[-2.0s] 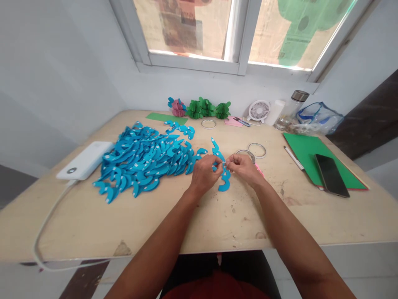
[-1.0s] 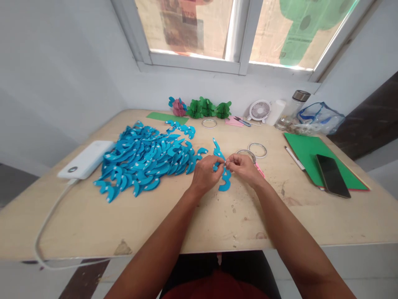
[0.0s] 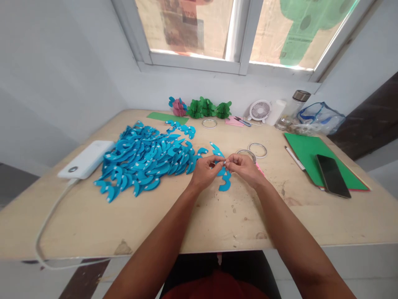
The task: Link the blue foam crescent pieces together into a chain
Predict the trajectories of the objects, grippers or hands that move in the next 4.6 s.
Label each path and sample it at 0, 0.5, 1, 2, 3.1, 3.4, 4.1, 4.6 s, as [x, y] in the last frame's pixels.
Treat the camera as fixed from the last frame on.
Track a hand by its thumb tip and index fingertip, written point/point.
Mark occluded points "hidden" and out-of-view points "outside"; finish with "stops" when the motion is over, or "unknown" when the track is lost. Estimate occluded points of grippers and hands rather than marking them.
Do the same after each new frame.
left hand: [222, 163]/[226, 163] [222, 162]/[224, 164] [222, 164]/[223, 165] [222, 163]/[224, 164] [224, 163]/[225, 160] [223, 161]/[225, 157] [223, 163]/[223, 151] [220, 161]/[217, 148]
right hand: [226, 166]/[226, 167] [226, 165]/[226, 167] [226, 165]/[226, 166] [229, 161]/[228, 161] [229, 160]/[229, 149] stops

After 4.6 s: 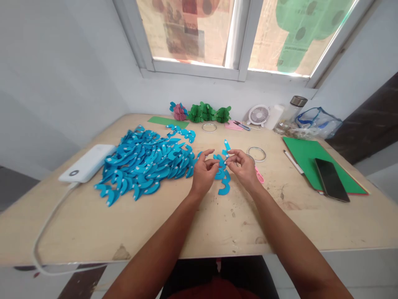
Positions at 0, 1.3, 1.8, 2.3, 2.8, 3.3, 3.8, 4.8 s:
right hand: [227, 163]/[228, 153] [226, 165]/[226, 156] [225, 166]/[224, 156] [226, 167]/[222, 157] [229, 162]/[234, 148] [229, 162]/[234, 149] [228, 161]/[233, 150] [225, 164]/[228, 151]

